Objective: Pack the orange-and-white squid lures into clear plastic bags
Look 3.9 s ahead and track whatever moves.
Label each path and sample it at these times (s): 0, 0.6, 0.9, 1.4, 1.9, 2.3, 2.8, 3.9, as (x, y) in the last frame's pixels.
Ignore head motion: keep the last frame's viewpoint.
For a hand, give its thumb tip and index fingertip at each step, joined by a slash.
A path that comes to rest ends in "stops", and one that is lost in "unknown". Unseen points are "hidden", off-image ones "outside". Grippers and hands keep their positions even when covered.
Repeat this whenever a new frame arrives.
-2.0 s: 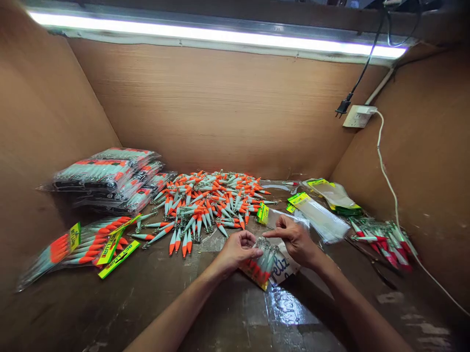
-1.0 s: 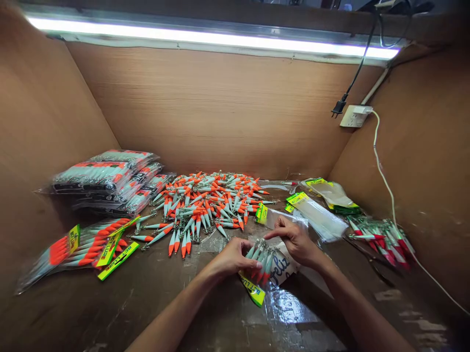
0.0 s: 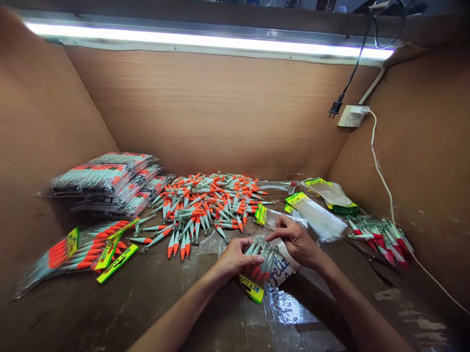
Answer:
clear bag filled with five lures: (258, 268) (258, 280) (252, 273) (258, 280) (261, 276) (258, 282) (237, 297) (236, 312)
left hand: (265, 259)/(260, 255) (258, 237)/(264, 246) (247, 231)/(254, 236) (252, 239)/(259, 249) (253, 231)/(261, 235) (252, 245)/(257, 244) (232, 258)/(233, 262) (231, 342)/(236, 275)
right hand: (280, 234)/(267, 241) (269, 235)/(259, 230) (252, 233)/(247, 229) (268, 215)/(266, 220) unknown

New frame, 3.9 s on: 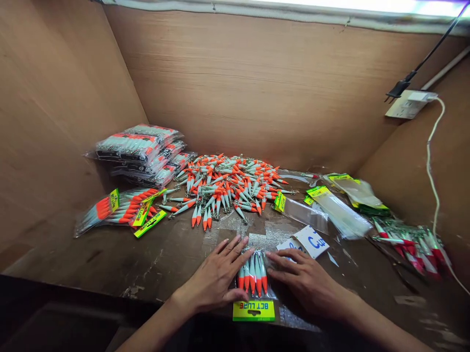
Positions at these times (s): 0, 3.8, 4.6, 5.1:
small clear bag with yellow header: (300, 211) (300, 211) (293, 211) (330, 207)
right hand: (292, 274)/(269, 266) (322, 254)/(321, 232) (300, 217)/(302, 213) (337, 212)/(342, 204)

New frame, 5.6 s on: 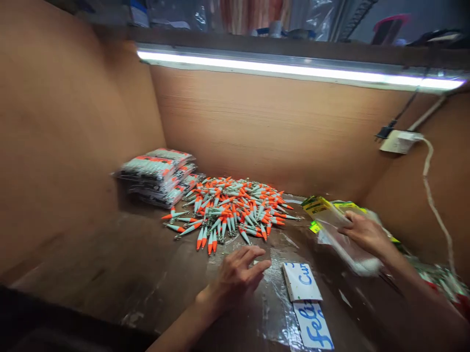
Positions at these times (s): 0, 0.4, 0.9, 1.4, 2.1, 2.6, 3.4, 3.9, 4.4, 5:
folded white card with blue lettering: (306, 301) (306, 301) (306, 301) (306, 301) (316, 287) (320, 278) (281, 261) (269, 260) (275, 264) (275, 259)
small clear bag with yellow header: (336, 226) (201, 267) (197, 266) stops
stack of clear bags with yellow headers: (342, 236) (200, 273) (199, 273) (193, 266) stops
orange-and-white squid lure: hidden hidden hidden hidden (314, 216) (327, 296) (285, 288) stops
left hand: (258, 271)/(271, 265) (216, 312)/(221, 295) (204, 293)/(206, 275) (257, 311)/(265, 294) (293, 288)/(312, 270) (291, 287)/(311, 268) (269, 292)/(280, 255) (272, 298)/(279, 259) (269, 298)/(279, 259) (266, 295)/(279, 257)
right hand: (339, 226)/(339, 223) (211, 268)/(211, 254) (221, 214)/(220, 215) (219, 213)/(219, 215) (318, 228)/(314, 221) (340, 304)/(333, 301) (273, 208)/(268, 209) (269, 203)/(268, 205) (264, 209)/(261, 209) (298, 203)/(290, 203)

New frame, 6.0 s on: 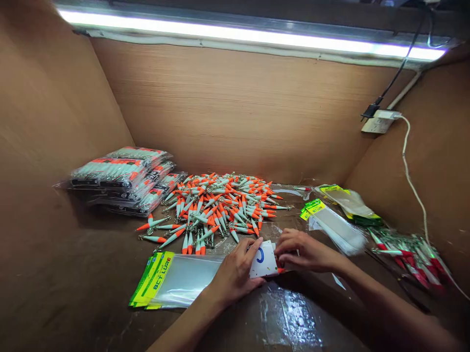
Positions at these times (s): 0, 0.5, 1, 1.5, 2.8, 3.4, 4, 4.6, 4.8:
folded white card with blue lettering: (264, 260) (274, 264) (273, 264) (267, 247) (264, 249) (268, 253) (273, 256) (280, 274) (279, 275)
orange-and-white squid lure: (280, 272) (280, 272) (280, 272) (273, 257) (292, 287) stops
orange-and-white squid lure: (288, 258) (278, 271) (278, 271) (271, 251) (290, 280) stops
orange-and-white squid lure: hidden hidden (242, 179) (287, 238) (291, 273) stops
orange-and-white squid lure: hidden hidden hidden hidden (216, 172) (282, 204) (293, 243) (291, 267) (291, 267)
orange-and-white squid lure: hidden hidden hidden hidden hidden (279, 217) (298, 231) (319, 247) (320, 237)
left hand: (261, 282)/(265, 239) (262, 289)/(266, 243) (260, 290)/(265, 244) (257, 268)/(257, 231) (253, 273)/(254, 231) (253, 276)/(261, 236) (258, 276)/(267, 236) (265, 294)/(275, 250) (266, 295)/(275, 259)
right hand: (278, 256)/(275, 258) (232, 184)/(226, 183) (247, 184)/(238, 185) (295, 239)/(291, 235) (226, 173)/(225, 173) (292, 207)/(289, 212) (304, 249)/(296, 244) (325, 245)/(317, 246) (321, 239)/(316, 226)

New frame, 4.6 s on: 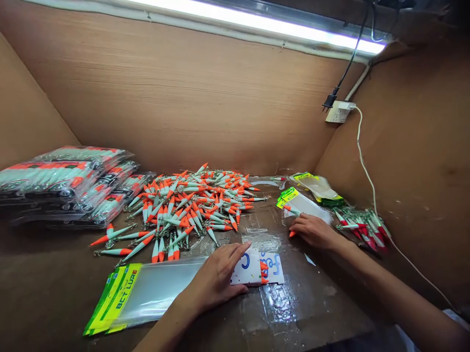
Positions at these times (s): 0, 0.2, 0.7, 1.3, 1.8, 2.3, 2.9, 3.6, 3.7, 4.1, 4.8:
small clear bag with yellow header: (151, 291) (151, 291) (151, 291) (151, 291) (151, 291) (151, 291) (151, 291) (151, 291) (151, 291) (151, 291) (164, 295)
orange-and-white squid lure: (264, 282) (264, 282) (264, 282) (264, 282) (264, 282) (264, 282) (264, 282) (264, 282) (264, 282) (264, 282) (259, 267)
orange-and-white squid lure: (264, 275) (264, 275) (264, 275) (264, 275) (264, 275) (264, 275) (264, 275) (264, 275) (264, 275) (264, 275) (261, 262)
orange-and-white squid lure: (264, 269) (264, 269) (264, 269) (264, 269) (264, 269) (264, 269) (264, 269) (264, 269) (264, 269) (264, 269) (262, 257)
orange-and-white squid lure: (263, 264) (263, 264) (263, 264) (263, 264) (263, 264) (263, 264) (263, 264) (263, 264) (263, 264) (263, 264) (263, 254)
orange-and-white squid lure: (293, 234) (292, 225) (267, 250) (262, 256) (262, 251) (263, 250) (262, 249) (262, 250) (262, 249) (264, 248) (265, 245)
left hand: (243, 289)/(251, 245) (244, 290)/(251, 253) (240, 289)/(253, 255) (241, 290)/(255, 263) (239, 288)/(255, 260) (242, 288)/(255, 257) (243, 288)/(256, 260) (245, 287)/(257, 261) (246, 285)/(257, 260) (251, 287)/(258, 254) (190, 279)/(192, 264)
right hand: (298, 231)/(292, 233) (293, 226)/(288, 215) (272, 252)/(268, 248) (265, 254)/(261, 253) (267, 254)/(257, 249) (270, 258)/(268, 258) (269, 255)/(264, 255) (267, 259)/(265, 259) (266, 258)/(261, 253) (297, 213)/(291, 210) (274, 277)/(252, 275)

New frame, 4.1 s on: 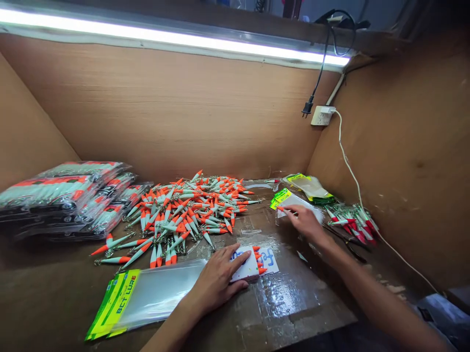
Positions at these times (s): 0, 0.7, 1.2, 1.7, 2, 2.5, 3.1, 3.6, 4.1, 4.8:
folded white card with blue lettering: (253, 262) (252, 261) (261, 258) (278, 258) (276, 271) (277, 276) (288, 282) stops
small clear bag with yellow header: (151, 296) (159, 302) (160, 315) (213, 294) (222, 291) (210, 306) (235, 291) (233, 282) (232, 279) (234, 278)
orange-and-white squid lure: (261, 271) (254, 264) (249, 260) (271, 270) (268, 289) (265, 291) (285, 298) (278, 303) stops
orange-and-white squid lure: (260, 266) (255, 260) (252, 256) (272, 264) (268, 281) (264, 285) (283, 290) (277, 295) stops
orange-and-white squid lure: (258, 260) (256, 254) (254, 251) (273, 257) (267, 274) (263, 278) (281, 282) (275, 286) (275, 283) (277, 286)
orange-and-white squid lure: (257, 255) (256, 251) (255, 248) (271, 252) (265, 267) (261, 270) (278, 275) (273, 278) stops
orange-and-white squid lure: (256, 248) (258, 245) (259, 243) (271, 244) (263, 260) (260, 265) (276, 270) (272, 273) stops
left hand: (244, 286)/(250, 254) (186, 282)/(188, 268) (198, 260)/(195, 265) (245, 256)/(239, 263) (256, 266)/(253, 259) (271, 289)/(255, 270) (259, 335)/(259, 280) (267, 307)/(265, 292) (266, 306)/(268, 282) (258, 279)/(267, 259)
right hand: (287, 212)/(281, 210) (265, 275)/(244, 274) (273, 276)/(266, 247) (301, 274)/(287, 240) (302, 283)/(277, 251) (297, 292)/(274, 254) (316, 290)/(286, 253) (311, 306)/(287, 260) (307, 304)/(289, 255) (311, 303)/(288, 260)

